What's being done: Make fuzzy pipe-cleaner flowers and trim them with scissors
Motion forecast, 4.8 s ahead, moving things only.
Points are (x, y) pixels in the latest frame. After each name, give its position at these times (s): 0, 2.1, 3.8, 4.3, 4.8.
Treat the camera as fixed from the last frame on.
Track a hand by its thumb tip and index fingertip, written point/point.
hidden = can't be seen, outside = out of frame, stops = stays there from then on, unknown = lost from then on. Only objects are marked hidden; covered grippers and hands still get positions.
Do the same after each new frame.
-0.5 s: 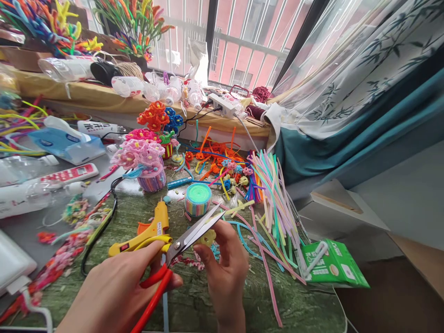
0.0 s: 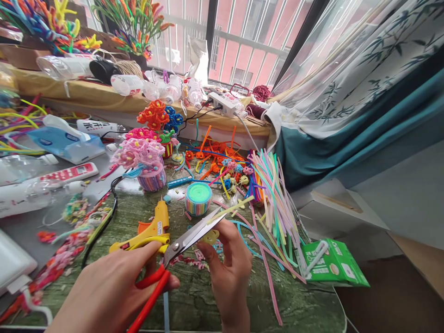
scissors with red and yellow handles: (171, 252) hidden (189, 252) stops
pale yellow pipe-cleaner flower: (210, 236) (232, 224) (215, 233) (219, 230) (219, 230)
right hand: (199, 240)/(203, 225) (227, 226)/(227, 215) (206, 239)/(208, 225) (209, 235)/(213, 219) (218, 216)/(217, 226)

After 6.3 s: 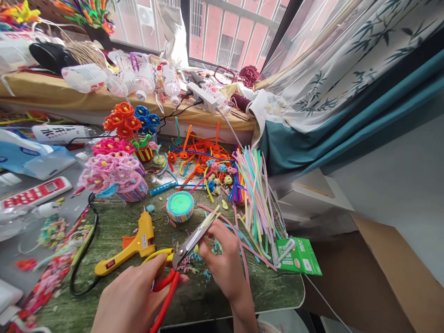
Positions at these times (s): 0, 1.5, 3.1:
scissors with red and yellow handles: (178, 258) (180, 260) (173, 244)
pale yellow pipe-cleaner flower: (199, 246) (198, 249) (212, 262)
left hand: (172, 273)/(168, 284) (174, 277)/(173, 286) (199, 252)/(193, 253)
right hand: (200, 237)/(200, 250) (194, 248)/(189, 258) (214, 245)/(216, 257)

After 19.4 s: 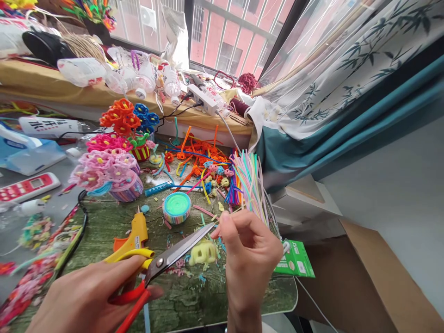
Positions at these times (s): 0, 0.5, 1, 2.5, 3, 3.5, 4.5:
scissors with red and yellow handles: hidden hidden hidden (161, 239) (171, 229) (180, 220) hidden
pale yellow pipe-cleaner flower: (203, 253) (200, 246) (206, 236) (209, 236) (207, 234) (204, 239) (202, 258)
right hand: (223, 213)/(219, 239) (210, 209)/(209, 222) (215, 205)/(210, 214) (221, 204)/(216, 213) (211, 206)/(205, 215) (198, 220)/(196, 227) (206, 230)/(213, 240)

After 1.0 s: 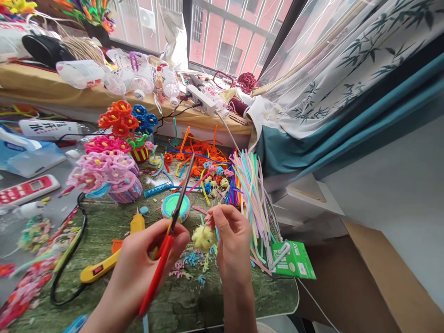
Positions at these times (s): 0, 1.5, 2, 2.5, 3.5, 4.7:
scissors with red and yellow handles: hidden (158, 241) (168, 231) (178, 222) hidden (169, 259)
pale yellow pipe-cleaner flower: (203, 238) (207, 238) (204, 236) (202, 241) (199, 261) (189, 262)
right hand: (212, 207)/(208, 216) (219, 206)/(214, 215) (208, 207)/(203, 216) (195, 222)/(194, 228) (204, 232)/(210, 242) (193, 235)/(194, 244)

